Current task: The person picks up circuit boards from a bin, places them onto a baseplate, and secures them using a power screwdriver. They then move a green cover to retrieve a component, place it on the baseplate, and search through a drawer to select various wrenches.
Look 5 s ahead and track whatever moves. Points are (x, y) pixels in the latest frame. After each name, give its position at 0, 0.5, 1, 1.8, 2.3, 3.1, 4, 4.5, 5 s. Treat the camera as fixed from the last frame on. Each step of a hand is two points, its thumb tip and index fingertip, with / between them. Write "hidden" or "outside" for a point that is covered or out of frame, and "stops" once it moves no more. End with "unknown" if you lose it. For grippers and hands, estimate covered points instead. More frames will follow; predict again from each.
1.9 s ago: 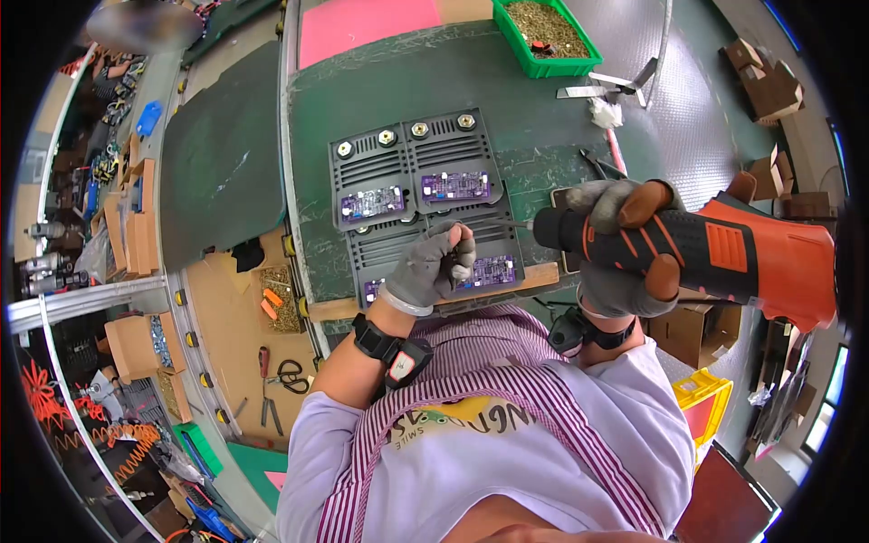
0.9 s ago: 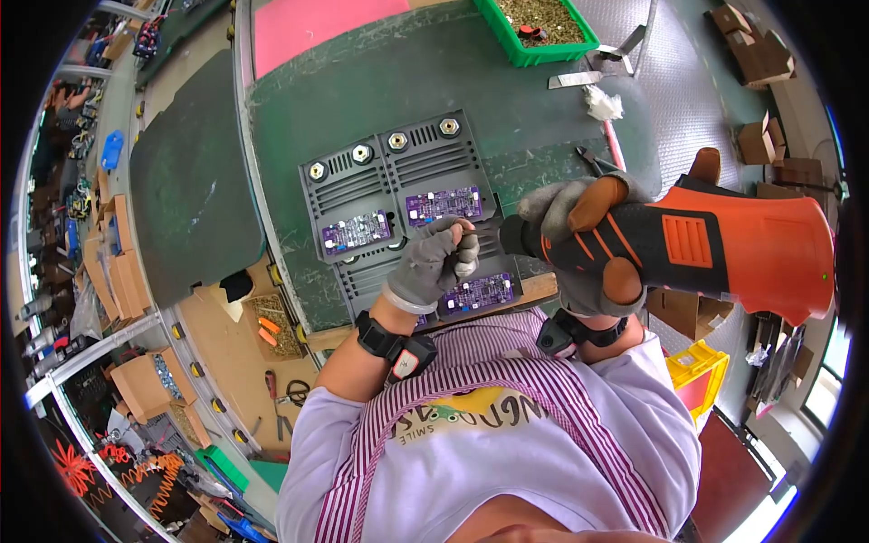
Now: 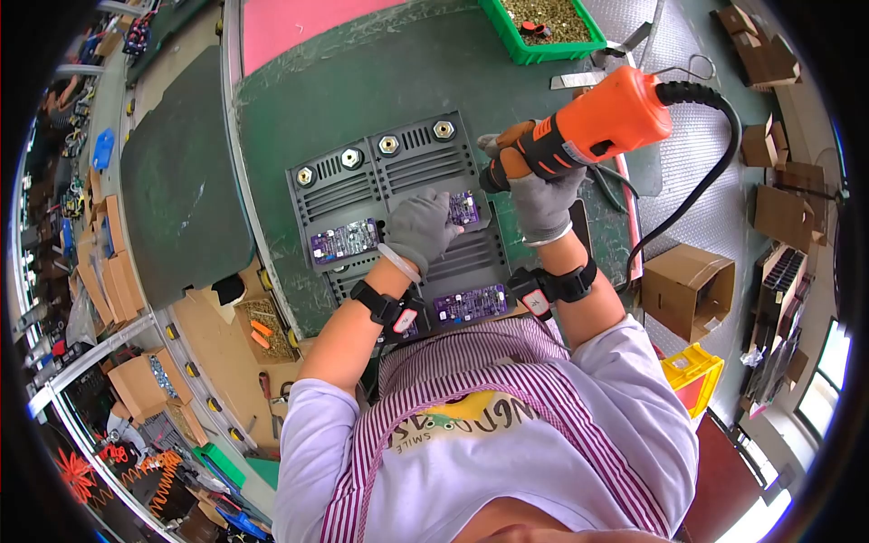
orange and black power screwdriver: (581, 129) (524, 94) (580, 134) (492, 229) (471, 213) (426, 194) (431, 171) (370, 173) (390, 163)
left hand: (458, 231)/(439, 193) (458, 230)/(440, 193) (400, 223)/(402, 219) (380, 264)/(394, 268) (378, 264)/(393, 273) (381, 263)/(393, 259) (380, 265)/(390, 265) (371, 271)/(381, 275) (367, 281)/(373, 280)
right hand: (499, 154)/(516, 143) (457, 151)/(490, 93) (482, 169)/(488, 135) (407, 282)/(402, 227) (387, 255)/(393, 207) (370, 234)/(375, 209) (374, 218)/(395, 166) (337, 247)/(335, 193) (350, 232)/(353, 181)

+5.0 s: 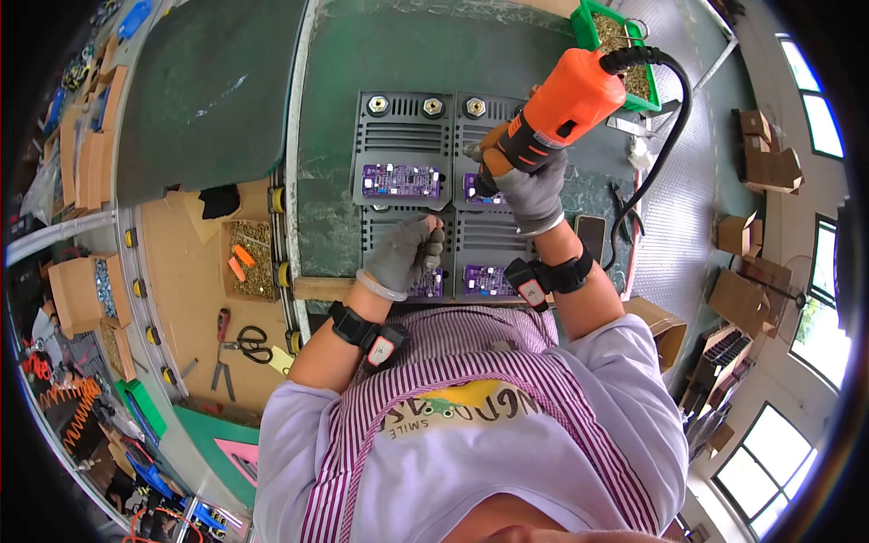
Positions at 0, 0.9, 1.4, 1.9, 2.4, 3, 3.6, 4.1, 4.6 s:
orange and black power screwdriver: (554, 119) (599, 152) (584, 239) (554, 99) (515, 81) (542, 95) (479, 117) (444, 98) (428, 110)
left hand: (430, 224)/(436, 225) (432, 216)/(439, 220) (408, 212)/(420, 220) (417, 200)/(410, 161) (419, 199)/(411, 161) (366, 175)/(374, 174) (356, 193)/(363, 195) (337, 179)/(346, 193) (342, 185)/(349, 199)
right hand: (480, 161)/(506, 118) (527, 167)/(537, 135) (506, 246)/(504, 195) (475, 112)/(496, 95) (437, 114)/(468, 83) (451, 114)/(458, 92) (392, 153)/(397, 109) (367, 134)/(370, 105) (349, 152)/(357, 120)

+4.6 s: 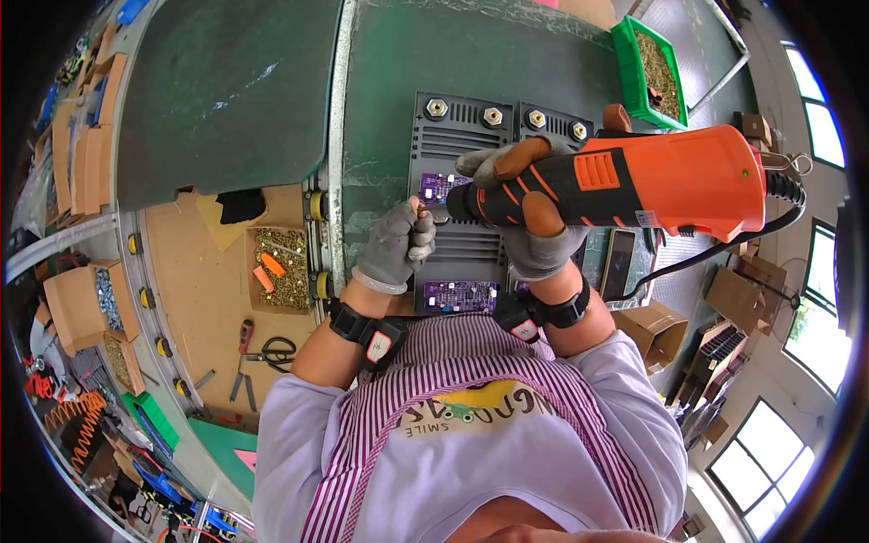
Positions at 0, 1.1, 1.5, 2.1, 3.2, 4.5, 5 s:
orange and black power screwdriver: (614, 183) (529, 135) (502, 114) (698, 393) (713, 388) (681, 311) (671, 287)
left hand: (415, 202)/(421, 217) (425, 221)/(415, 180) (428, 211)/(420, 178) (480, 275)/(478, 288) (580, 320)/(580, 324) (555, 309)/(553, 283) (555, 310)/(557, 282)
right hand: (533, 212)/(509, 161) (429, 188)/(436, 168) (426, 170)/(458, 122) (666, 417)/(670, 346) (694, 396)/(695, 369) (643, 312)/(657, 305) (625, 301)/(653, 280)

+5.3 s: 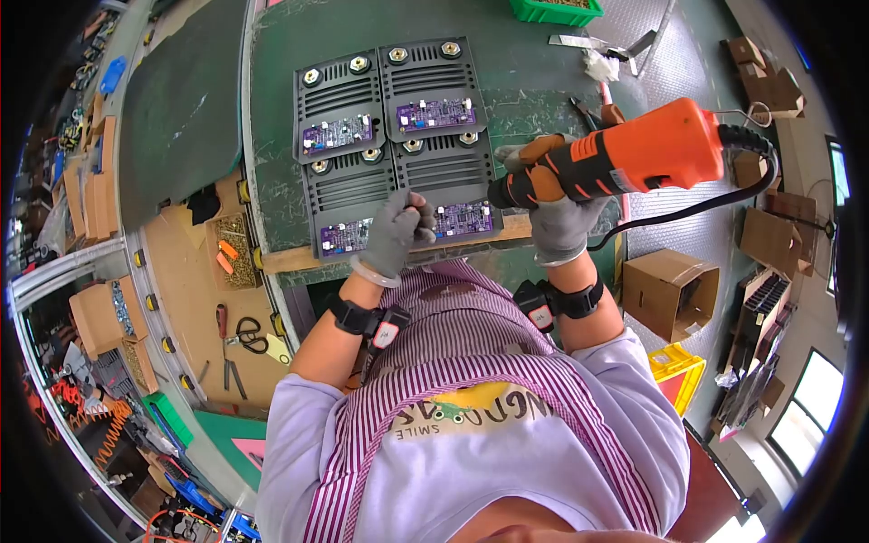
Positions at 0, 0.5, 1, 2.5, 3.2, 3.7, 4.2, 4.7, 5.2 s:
orange and black power screwdriver: (611, 160) (582, 187) (548, 213) (487, 206) (454, 193) (441, 285) (416, 259) (436, 181) (410, 166)
left hand: (426, 210)/(428, 205) (408, 236)/(413, 241) (404, 253)/(410, 262) (394, 271)/(402, 274) (381, 276)/(387, 278) (365, 258)/(376, 268) (358, 248)/(372, 265) (368, 237)/(353, 211) (376, 253)/(359, 226)
right hand: (527, 175)/(540, 159) (497, 228)/(501, 155) (454, 259)/(449, 209) (410, 245)/(413, 231) (396, 245)/(397, 231) (369, 315)/(367, 239) (355, 296)/(360, 225) (361, 211)/(372, 193) (344, 202)/(355, 185)

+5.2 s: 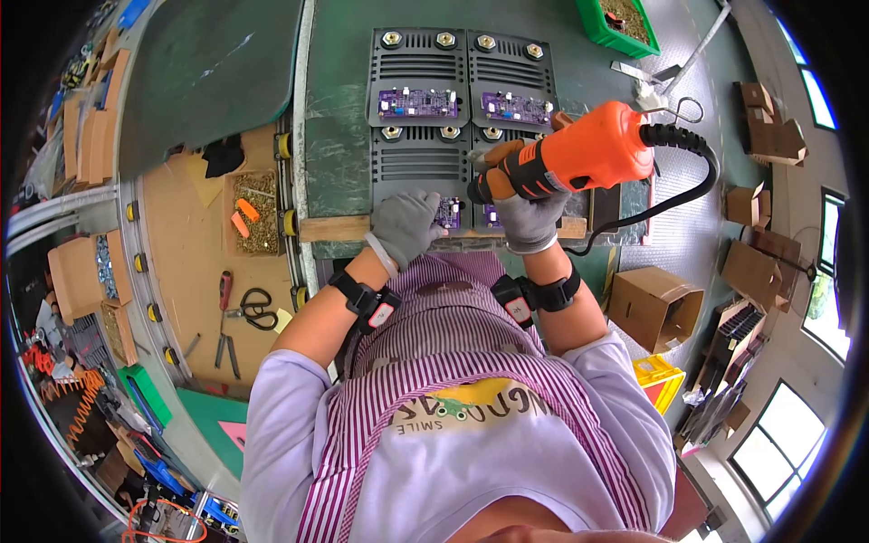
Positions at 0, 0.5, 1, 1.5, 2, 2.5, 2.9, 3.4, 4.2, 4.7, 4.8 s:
orange and black power screwdriver: (568, 159) (548, 147) (566, 185) (547, 201) (495, 162) (449, 173) (468, 164) (677, 245) (575, 109) (571, 96) (571, 96)
left hand: (442, 233)/(427, 202) (443, 221)/(424, 197) (370, 242)/(375, 249) (366, 247)/(373, 250) (361, 250)/(369, 251) (355, 247)/(367, 245) (302, 244)/(313, 239) (259, 222)/(275, 216) (344, 257)/(352, 251) (348, 335)/(351, 323) (339, 348)/(340, 336)
right hand: (485, 175)/(501, 161) (465, 180)/(483, 161) (437, 228)/(447, 223) (395, 257)/(396, 235) (376, 219)/(380, 194) (354, 235)/(351, 214) (346, 231)/(348, 212) (635, 281)/(674, 242) (584, 140)/(605, 110) (452, 124)/(438, 88) (416, 129)/(400, 86)

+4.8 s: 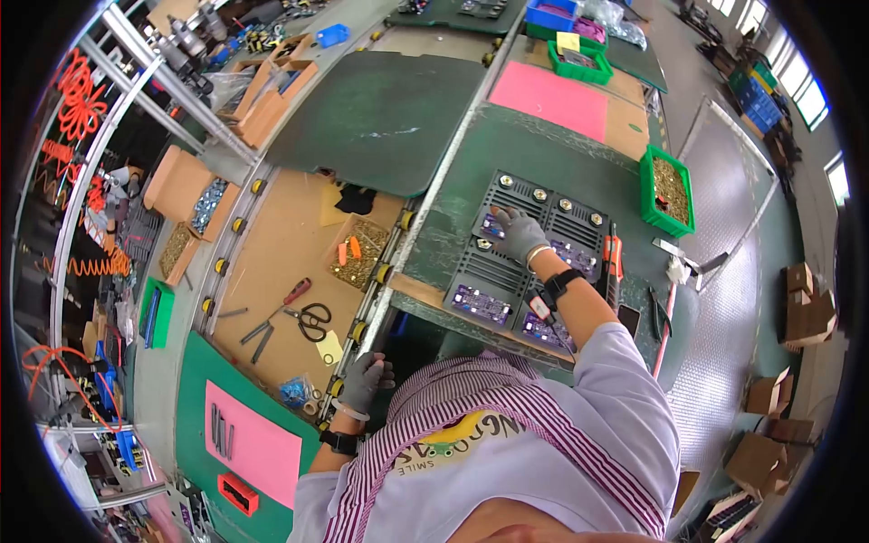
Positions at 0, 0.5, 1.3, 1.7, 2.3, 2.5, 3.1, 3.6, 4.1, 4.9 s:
dark vented panel with purple circuit board: (512, 213) (436, 220) (430, 261) (435, 192) (362, 159) (352, 173) (347, 181) stops
dark vented panel with purple circuit board: (487, 284) (487, 284) (487, 284) (472, 249) (344, 208) (336, 218) (325, 224) stops
large dark green cover board: (380, 119) (380, 119) (377, 122) (371, 131) (314, 211) (292, 226) stops
left hand: (380, 362)/(383, 358) (329, 387)/(334, 384) (373, 198)/(378, 174) (371, 215)/(376, 190) (334, 326)/(327, 304) (324, 377)/(315, 362) (394, 516)/(396, 513) (306, 538)/(304, 534) (219, 533)/(211, 531) (184, 519)/(188, 517)
right hand: (502, 244)/(502, 213) (419, 265)/(428, 231) (462, 266)/(462, 265) (459, 209)/(459, 207) (351, 182)/(357, 176) (339, 194)/(343, 187) (311, 380)/(304, 375) (268, 390)/(263, 389) (265, 373)/(260, 368) (255, 446)/(260, 436)

